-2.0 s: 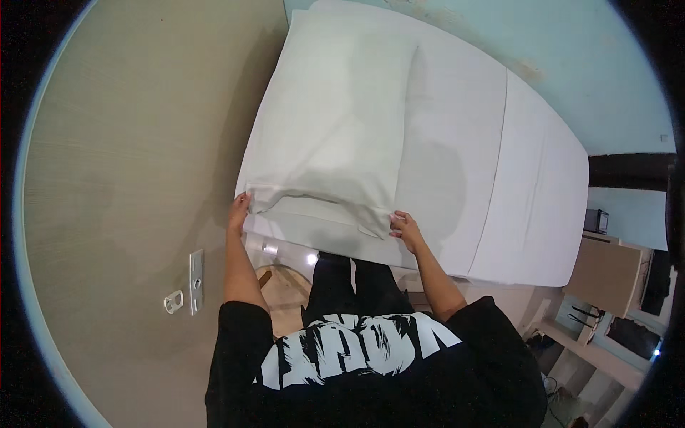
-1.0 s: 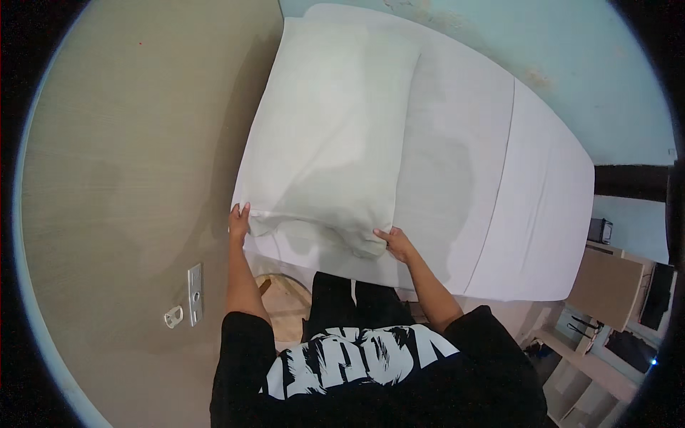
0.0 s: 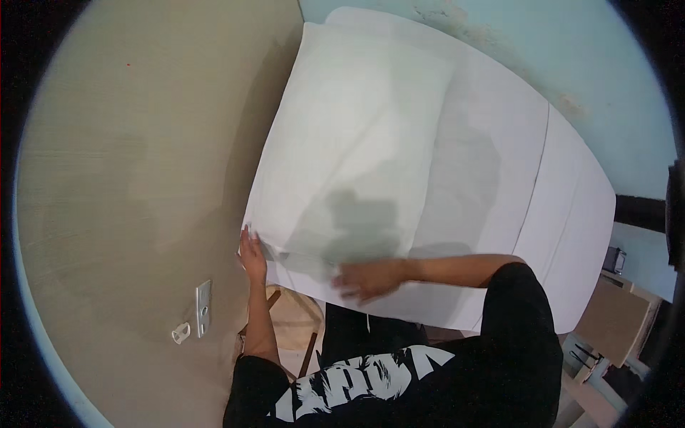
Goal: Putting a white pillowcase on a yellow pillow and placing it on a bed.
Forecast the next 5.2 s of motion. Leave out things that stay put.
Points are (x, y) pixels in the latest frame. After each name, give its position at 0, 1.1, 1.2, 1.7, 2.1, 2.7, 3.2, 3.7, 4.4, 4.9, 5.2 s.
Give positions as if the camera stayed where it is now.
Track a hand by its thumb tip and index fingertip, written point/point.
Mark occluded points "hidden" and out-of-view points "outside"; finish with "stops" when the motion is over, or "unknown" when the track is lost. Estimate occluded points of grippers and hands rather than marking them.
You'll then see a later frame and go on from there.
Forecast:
pillow in white pillowcase: (351, 148) (344, 154) (337, 157) (334, 163) (335, 168) (344, 154) (352, 153) stops
left hand: (258, 235)/(246, 226) (256, 246)/(255, 252) (250, 249)/(249, 252) (252, 240)/(250, 239) (252, 238)/(251, 239) (253, 236)/(253, 236) (255, 227)/(250, 224) (258, 228)/(244, 219) (354, 277)/(364, 258) (383, 299)/(389, 277) (379, 295)/(382, 282)
right hand: (350, 281)/(330, 270) (368, 306)/(349, 297) (360, 260)/(348, 243) (385, 301)/(393, 284) (394, 281)/(404, 286) (390, 280)/(397, 282) (388, 280)/(396, 284) (392, 291)/(395, 293) (414, 313)/(418, 312) (422, 312)/(425, 310) (434, 308)/(436, 307)

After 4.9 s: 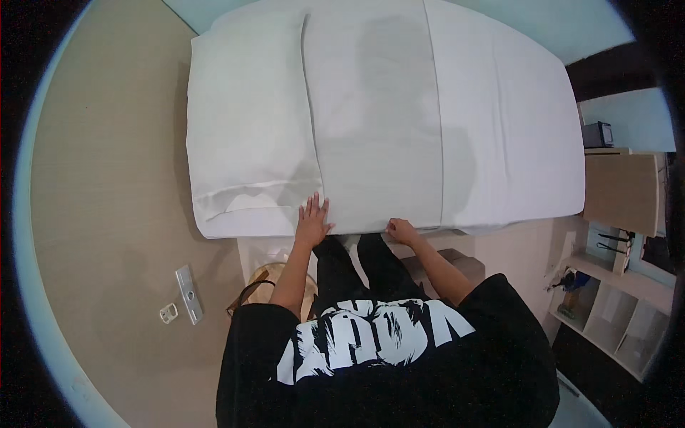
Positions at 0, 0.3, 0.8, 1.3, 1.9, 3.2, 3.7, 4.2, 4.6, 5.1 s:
left hand: (330, 223)/(325, 198) (320, 216)/(318, 203) (259, 201)/(256, 199) (225, 198)/(235, 199) (224, 208)/(231, 209) (199, 219)/(203, 213) (192, 221)/(197, 213) (182, 197)/(177, 205) (275, 177)/(264, 153) (349, 230)/(352, 211)
right hand: (385, 230)/(389, 229) (397, 223)/(400, 222) (348, 217)/(350, 220) (304, 204)/(302, 206) (323, 196)/(329, 201) (335, 202)/(340, 205) (331, 204)/(335, 205) (360, 234)/(362, 234) (397, 258)/(397, 258) (430, 268)/(430, 269)

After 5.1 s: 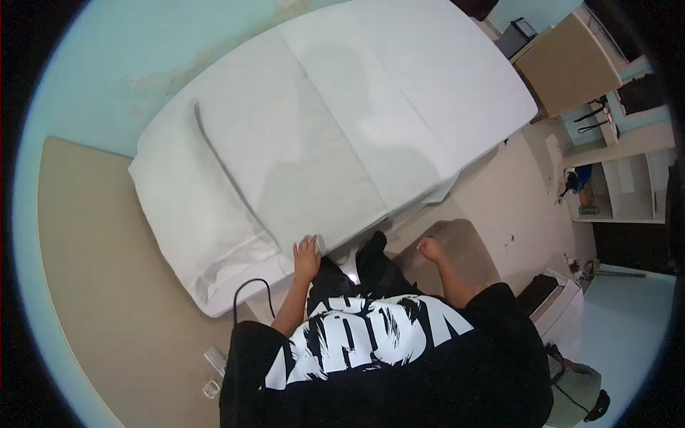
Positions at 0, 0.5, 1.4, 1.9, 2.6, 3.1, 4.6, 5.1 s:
left hand: (321, 252)/(315, 234) (349, 164)/(344, 153) (382, 183)/(376, 164) (372, 163)/(361, 146) (396, 225)/(391, 206) (390, 227)/(378, 214) (275, 248)/(279, 240) (297, 231)/(303, 229)
right hand: (417, 246)/(419, 247) (422, 183)/(424, 185) (396, 112)/(399, 100) (365, 79)/(367, 65) (435, 167)/(430, 150) (438, 198)/(423, 192) (451, 178)/(462, 177) (456, 176)/(469, 175)

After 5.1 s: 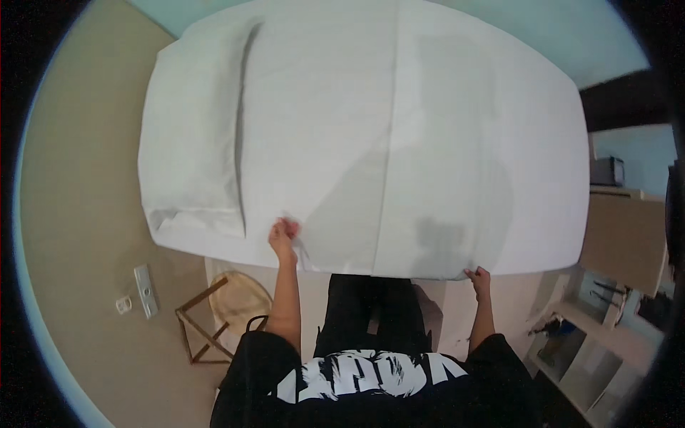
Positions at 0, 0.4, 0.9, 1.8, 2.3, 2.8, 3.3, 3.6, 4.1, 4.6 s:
left hand: (283, 220)/(291, 221) (374, 254)/(368, 257) (371, 258)/(361, 260) (374, 268)/(362, 250) (383, 296)/(386, 274) (387, 275)/(386, 250) (384, 280)/(384, 265) (375, 269)/(384, 251) (394, 272)/(402, 254) (399, 268)/(405, 255)
right hand: (468, 271)/(480, 279) (458, 272)/(471, 282) (452, 282)/(457, 287) (462, 270)/(465, 268) (446, 291)/(444, 276) (440, 274)/(437, 255) (439, 283)/(439, 269) (451, 287)/(454, 277) (445, 270)/(446, 254) (448, 273)/(450, 255)

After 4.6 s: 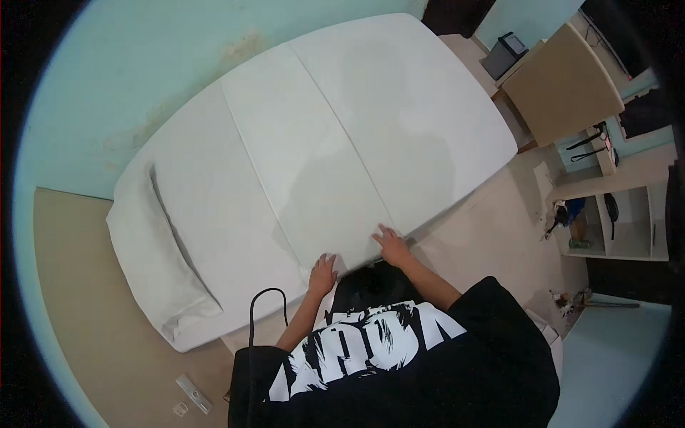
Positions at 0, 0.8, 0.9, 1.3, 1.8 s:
left hand: (336, 271)/(334, 258) (339, 263)/(330, 262) (402, 271)/(390, 268) (495, 252)/(489, 247) (520, 221)/(514, 219)
right hand: (385, 249)/(376, 235) (434, 288)/(435, 276) (468, 299)/(467, 289) (521, 288)/(519, 286) (552, 287)/(551, 283)

